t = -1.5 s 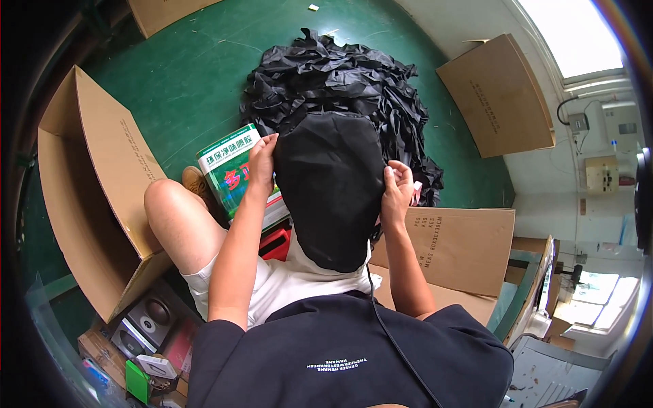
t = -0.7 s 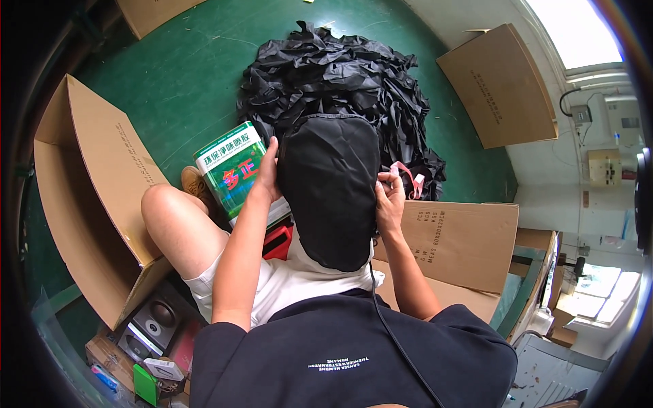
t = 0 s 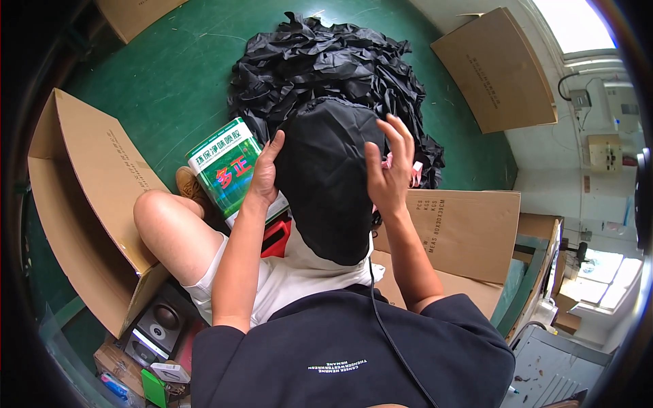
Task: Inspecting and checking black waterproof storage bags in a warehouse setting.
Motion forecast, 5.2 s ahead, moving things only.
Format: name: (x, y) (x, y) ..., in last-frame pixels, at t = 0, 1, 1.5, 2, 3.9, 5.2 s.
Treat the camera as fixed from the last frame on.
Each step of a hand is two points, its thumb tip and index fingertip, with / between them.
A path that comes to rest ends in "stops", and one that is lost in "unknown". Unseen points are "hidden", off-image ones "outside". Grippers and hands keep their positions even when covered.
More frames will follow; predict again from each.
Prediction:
black waterproof storage bag: (329, 180) (366, 161) (334, 173) (321, 158) stops
black waterproof storage bag: hidden hidden hidden (335, 137) (300, 228) (243, 264)
left hand: (278, 132)/(297, 134) (265, 147)/(280, 144) (246, 153)/(259, 153) (148, 180)/(159, 171) (266, 220)/(269, 204) (181, 280)/(191, 266)
right hand: (368, 145)/(383, 124) (301, 214)/(304, 174) (367, 144)/(363, 145) (332, 154)/(342, 143) (334, 261)/(343, 258) (274, 221)/(258, 216)

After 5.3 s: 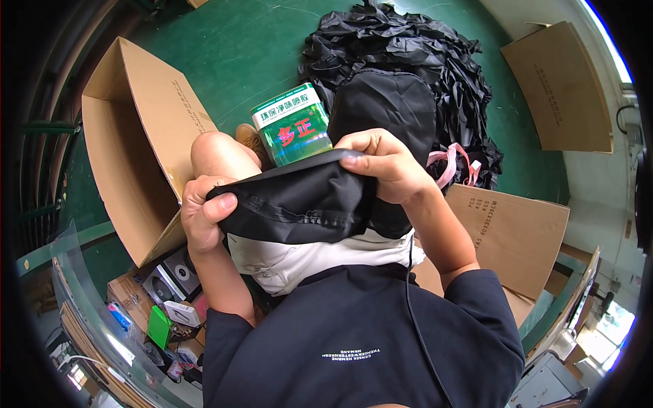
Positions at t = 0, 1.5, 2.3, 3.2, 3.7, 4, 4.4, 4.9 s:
black waterproof storage bag: (298, 199) (367, 227) (366, 169) (378, 145) (379, 150) (381, 152) (379, 155) (379, 158)
left hand: (225, 200)/(239, 196) (276, 274)/(301, 250) (243, 181)/(285, 149) (323, 97)/(335, 99) (324, 108)/(336, 118) (331, 129)/(339, 138) (334, 138)/(338, 152) (338, 146)/(341, 160)
right hand: (345, 163)/(333, 165) (432, 169)/(418, 168) (455, 157)/(437, 128) (423, 98)/(420, 98) (432, 119)/(430, 118) (434, 135)/(435, 129) (426, 143)/(428, 137) (419, 146)/(423, 142)

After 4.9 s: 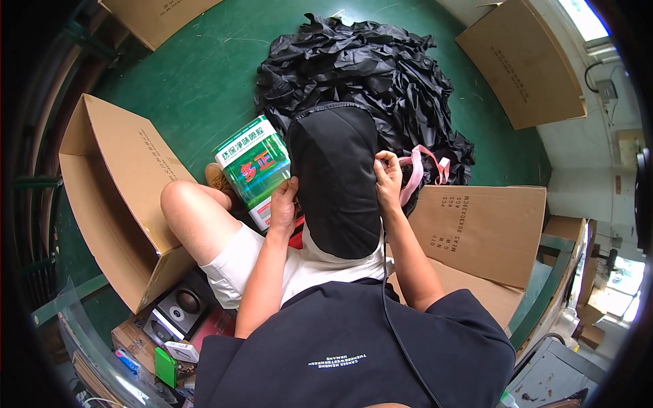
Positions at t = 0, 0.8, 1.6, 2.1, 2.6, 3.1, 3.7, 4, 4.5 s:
black waterproof storage bag: (336, 180) (340, 180) (322, 165) (322, 153) (314, 149) (319, 150) (313, 173) (294, 159) (294, 159)
black waterproof storage bag: hidden hidden hidden hidden hidden (370, 111) (419, 140) (348, 168) (356, 215)
left hand: (294, 175)/(299, 188) (335, 133)/(313, 107) (347, 192)/(331, 157) (336, 193)/(315, 157) (330, 192)/(309, 159) (343, 190)/(326, 156) (339, 189)/(329, 163) (328, 196)/(315, 174) (333, 241)/(345, 230)
right hand: (374, 159)/(377, 154) (368, 158)/(369, 152) (342, 158)/(341, 154) (373, 134)/(373, 135) (372, 139)/(388, 129) (394, 106)/(394, 110) (458, 117)/(439, 106) (381, 146)/(358, 138) (402, 256)/(394, 205)

